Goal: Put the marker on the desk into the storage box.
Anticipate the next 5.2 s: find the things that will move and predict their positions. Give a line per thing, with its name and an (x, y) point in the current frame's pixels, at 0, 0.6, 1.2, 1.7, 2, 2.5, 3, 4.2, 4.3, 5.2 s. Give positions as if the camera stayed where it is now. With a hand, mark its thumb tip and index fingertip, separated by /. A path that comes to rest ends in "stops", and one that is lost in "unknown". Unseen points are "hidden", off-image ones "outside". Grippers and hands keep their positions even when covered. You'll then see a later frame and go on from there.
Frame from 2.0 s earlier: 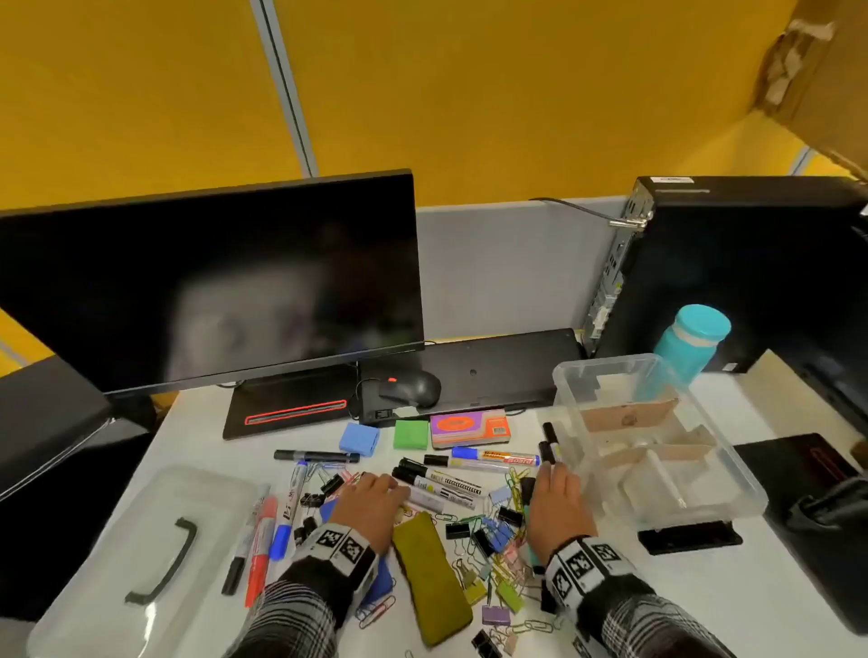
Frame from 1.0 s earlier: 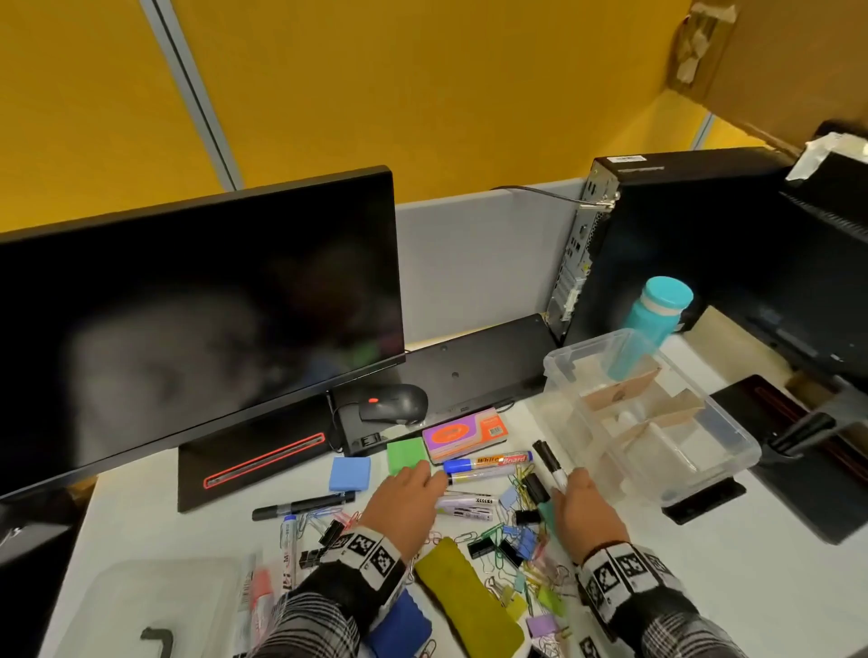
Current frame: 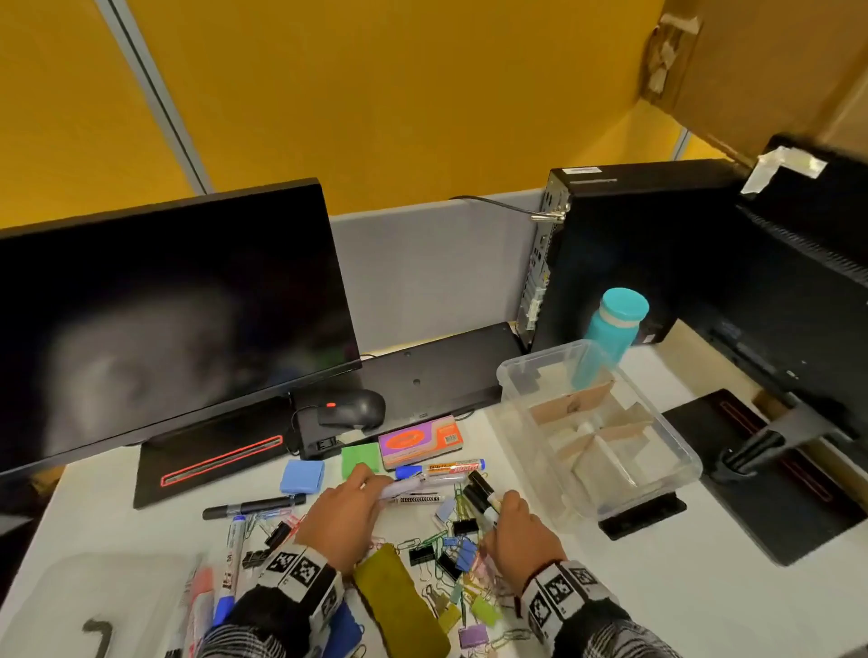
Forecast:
bunch of black-capped white and teal markers: (484, 503) (561, 364) (543, 379) hidden hidden hidden hidden hidden hidden hidden
pale lilac marker: (396, 488) (420, 490) (418, 508) (547, 377) (587, 365) (551, 393) (551, 393) hidden hidden hidden
blue-capped and black-capped marker pair: (442, 471) (442, 471) (442, 471) (442, 471) (442, 471) (442, 471) (426, 473) (502, 380) (545, 357) (546, 398)
white barcode marker with black cap: (415, 498) (415, 498) (415, 498) (415, 498) (415, 498) (415, 498) (418, 498) (276, 504) (277, 501) (407, 438)
left hand: (387, 493)/(396, 473) (416, 497)/(425, 476) (416, 520)/(439, 496) (527, 388)/(536, 365) (563, 374)/(568, 363) (435, 407)/(443, 404) (392, 504)/(397, 485) (250, 512)/(268, 488) (252, 507)/(267, 485) (415, 452)/(417, 438)
right hand: (490, 521)/(499, 508) (582, 374)/(566, 344) (591, 384)/(578, 367) (612, 430)/(639, 385) (621, 425)/(642, 384) (620, 429)/(642, 387) (457, 480)/(438, 454) (524, 399)/(516, 378) (566, 379)/(562, 354) (611, 423)/(629, 390)

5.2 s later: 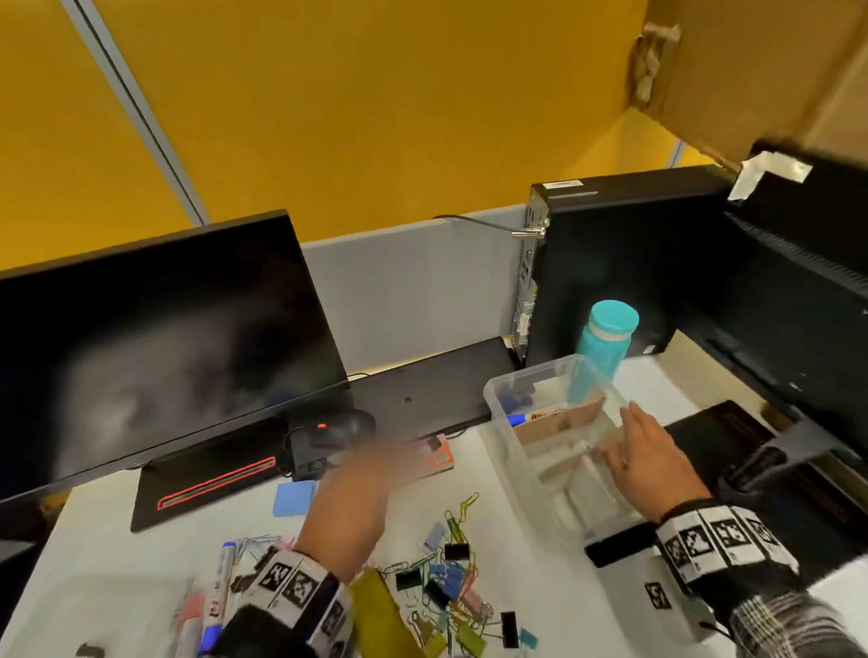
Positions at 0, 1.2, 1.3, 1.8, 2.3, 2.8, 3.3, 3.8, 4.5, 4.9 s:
bunch of black and gray markers: (242, 650) (242, 650) (242, 650) (242, 650) (238, 642) (286, 588) (363, 558) (491, 448) (530, 375) (570, 353)
bunch of red, blue and black markers: (197, 613) (197, 613) (197, 613) (197, 613) (201, 621) (198, 593) (224, 585) (244, 510) (383, 496) (392, 494)
left hand: (394, 475)/(398, 460) (439, 478)/(453, 461) (390, 532)/(403, 517) (180, 650)/(170, 639) (212, 648)/(184, 640) (204, 613)/(181, 607) (235, 610)/(216, 613) (260, 532)/(247, 534) (398, 519)/(383, 504) (405, 518)/(391, 500)
right hand: (600, 441)/(620, 407) (571, 449)/(567, 416) (523, 467)/(511, 450) (249, 643)/(264, 628) (257, 657)/(258, 586) (266, 589)/(277, 588) (341, 549)/(346, 543) (474, 416)/(459, 422) (527, 382)/(530, 379) (564, 337)/(574, 339)

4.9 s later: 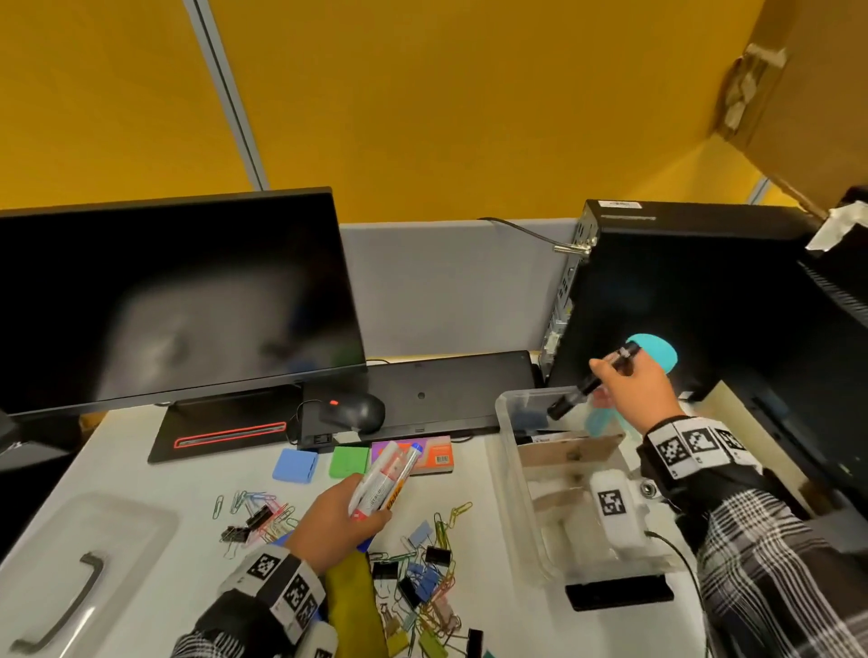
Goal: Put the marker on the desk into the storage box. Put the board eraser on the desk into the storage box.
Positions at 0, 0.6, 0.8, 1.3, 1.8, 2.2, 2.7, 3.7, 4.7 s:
bunch of red, blue and black markers: (384, 483) (424, 468) (492, 418) (579, 417) (549, 429) stops
blue board eraser: (266, 582) (266, 582) (266, 582) (266, 582) (266, 582) (266, 582) (285, 608) (346, 637) (304, 543)
olive-yellow board eraser: (354, 606) (354, 606) (354, 606) (354, 606) (354, 606) (354, 606) (354, 606) hidden (342, 546)
orange and purple board eraser: (422, 456) (422, 456) (422, 456) (422, 456) (422, 456) (422, 456) (400, 457) (461, 516) (447, 582)
left hand: (391, 509)/(382, 489) (427, 496)/(426, 466) (484, 438)/(474, 420) (562, 425)/(570, 402) (437, 422)/(456, 416) (271, 517)/(285, 501) (298, 595)/(329, 526) (332, 626)/(372, 583) (333, 566)/(342, 519)
right hand: (590, 364)/(601, 367) (620, 466)/(637, 437) (612, 475)/(644, 439) (607, 474)/(645, 439) (610, 479)/(643, 446) (551, 480)/(559, 432) (407, 468)/(401, 429) (444, 520)/(456, 497) (427, 554)/(425, 551)

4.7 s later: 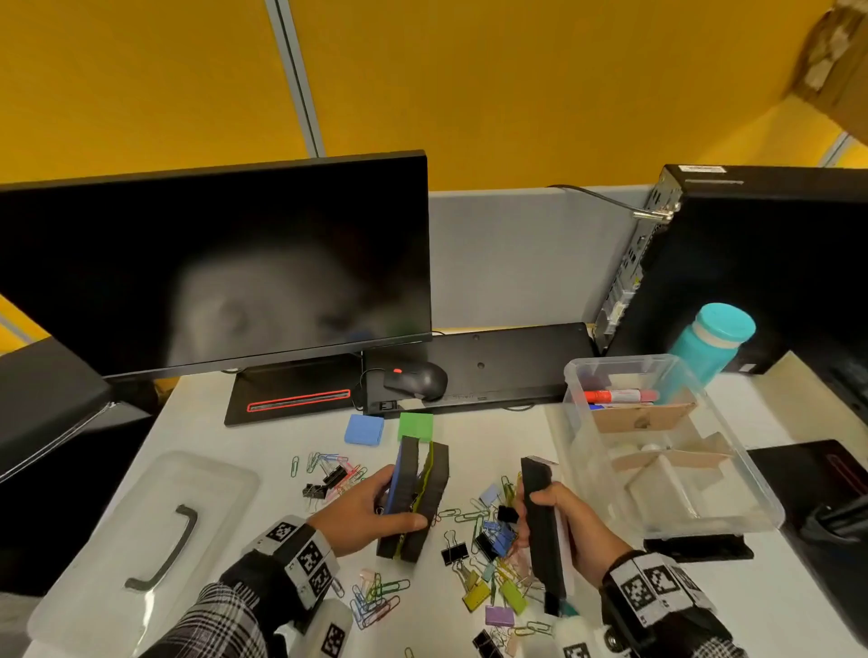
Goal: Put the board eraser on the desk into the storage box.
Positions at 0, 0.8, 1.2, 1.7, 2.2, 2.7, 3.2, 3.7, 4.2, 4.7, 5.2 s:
blue board eraser: (399, 495) (399, 485) (368, 471) (379, 462) (395, 476) (389, 455) (391, 455) (408, 469) (371, 470) (354, 494) (359, 520)
olive-yellow board eraser: (427, 501) (427, 493) (456, 519) (419, 528) (426, 539) (423, 525) (442, 479) (435, 473) (399, 469) (397, 489) (412, 516)
orange and purple board eraser: (544, 532) (487, 533) (487, 533) (487, 533) (487, 533) (487, 533) (487, 533) (487, 533) (477, 525) (467, 517) (444, 517)
mint green binder clip: hidden hidden hidden (394, 463) (414, 493) (424, 526) (434, 561) stops
left hand: (424, 518)/(424, 476) (433, 500)/(430, 475) (403, 471)/(400, 448) (385, 431)/(416, 449) (406, 439)/(431, 462) (392, 424)/(417, 440) (403, 430)/(420, 434) (443, 479)/(440, 427) (396, 474)/(405, 454) (398, 494)/(405, 462) (420, 520)/(435, 484)
right hand: (525, 506)/(513, 506) (425, 476)/(437, 442) (431, 515)/(444, 472) (406, 571)/(397, 492) (419, 583)/(409, 491) (419, 562)/(414, 495) (425, 507)/(427, 442) (423, 457)/(436, 424) (421, 546)/(411, 480) (435, 451)/(448, 434) (451, 418)/(432, 432)

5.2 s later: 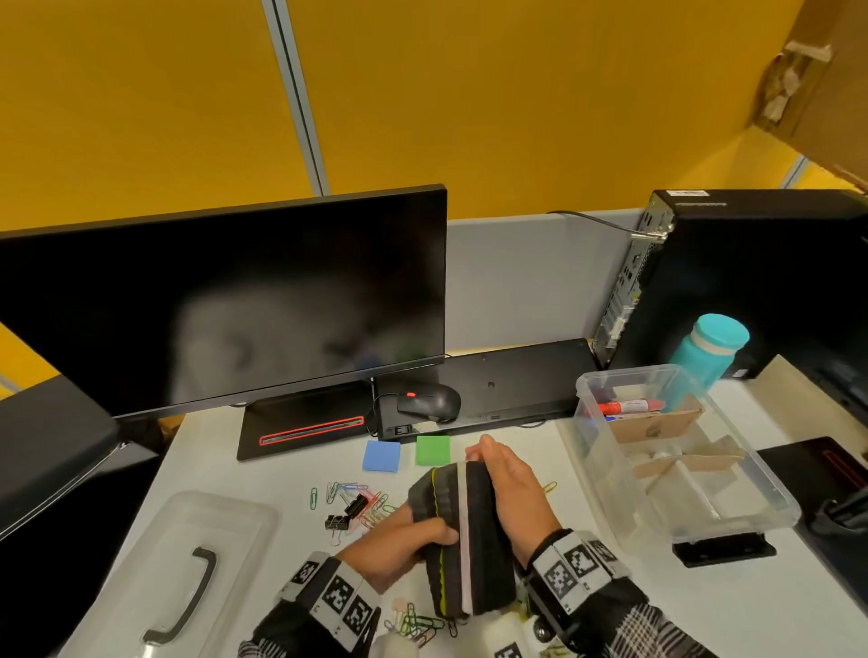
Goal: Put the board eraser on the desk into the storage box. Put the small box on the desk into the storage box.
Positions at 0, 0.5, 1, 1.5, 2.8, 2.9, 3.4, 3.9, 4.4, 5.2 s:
blue board eraser: (430, 539) (460, 491) (548, 490) (630, 432) (683, 443) (679, 443) (666, 448) (670, 459) (653, 455) (653, 455)
olive-yellow board eraser: (449, 539) (482, 491) (571, 459) (651, 402) (680, 425) (676, 426) (664, 437) (669, 452) (650, 448) (650, 448)
orange and purple board eraser: (486, 536) (489, 507) hidden hidden (674, 408) (671, 408) (658, 422) (668, 442) (644, 438) (644, 438)
left hand: (462, 540)/(468, 504) (479, 522)/(476, 456) (559, 520)/(549, 445) (597, 381)/(592, 387) (661, 459)/(651, 397) (657, 461)/(646, 400) (654, 452)/(629, 443) (667, 455)/(654, 447) (587, 445)/(583, 434) (382, 474)/(386, 444)
right hand: (481, 436)/(461, 452) (467, 453)/(469, 459) (543, 490)/(550, 446) (653, 437)/(661, 389) (700, 445)/(694, 394) (699, 445)/(689, 394) (679, 458)/(670, 407) (681, 455)/(680, 466) (664, 433)/(655, 437) (438, 470)/(421, 445)

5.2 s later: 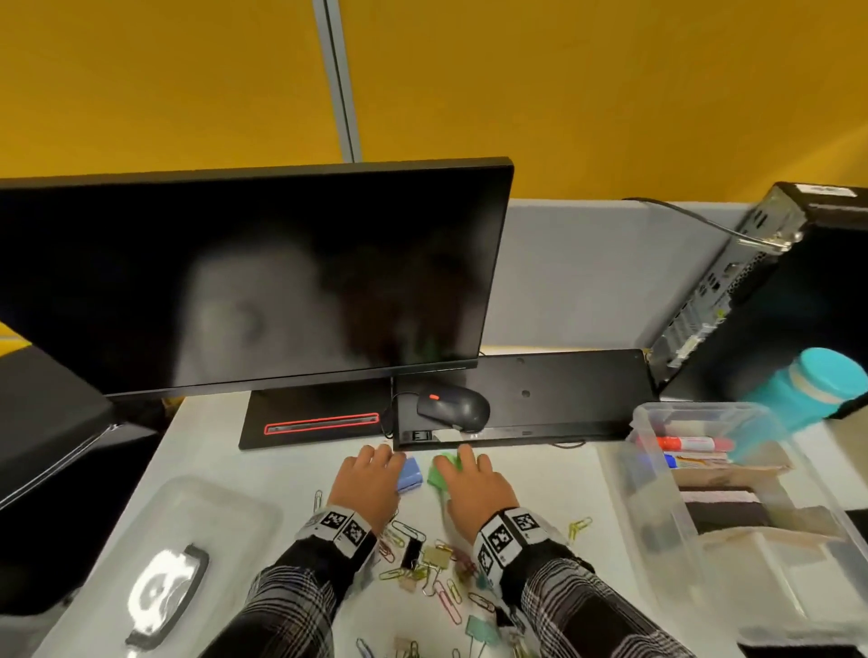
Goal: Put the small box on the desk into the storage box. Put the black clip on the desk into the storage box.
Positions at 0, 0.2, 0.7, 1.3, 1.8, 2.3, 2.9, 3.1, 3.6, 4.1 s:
small blue box: (407, 475) (405, 478) (415, 483) (501, 516) (699, 530) (757, 496) (742, 505) (740, 506) (764, 521) (764, 521)
small green box: (443, 473) (449, 482) (706, 463) (685, 504) (691, 505) stops
left hand: (394, 485)/(401, 450) (395, 483)/(401, 460) (419, 495)/(418, 458) (504, 532)/(507, 479) (694, 550)/(684, 496) (741, 549)/(701, 505) (729, 541)/(695, 517) (739, 555)/(708, 491) (417, 554)/(427, 522) (420, 557)/(421, 531)
right hand: (457, 489)/(441, 458) (460, 502)/(454, 465) (707, 473)/(712, 445) (690, 492)/(699, 479) (717, 519)/(695, 508) (768, 491)/(771, 481) (751, 494)/(755, 485) (746, 501)/(738, 485) (622, 564)/(613, 554) (557, 613)/(546, 586)

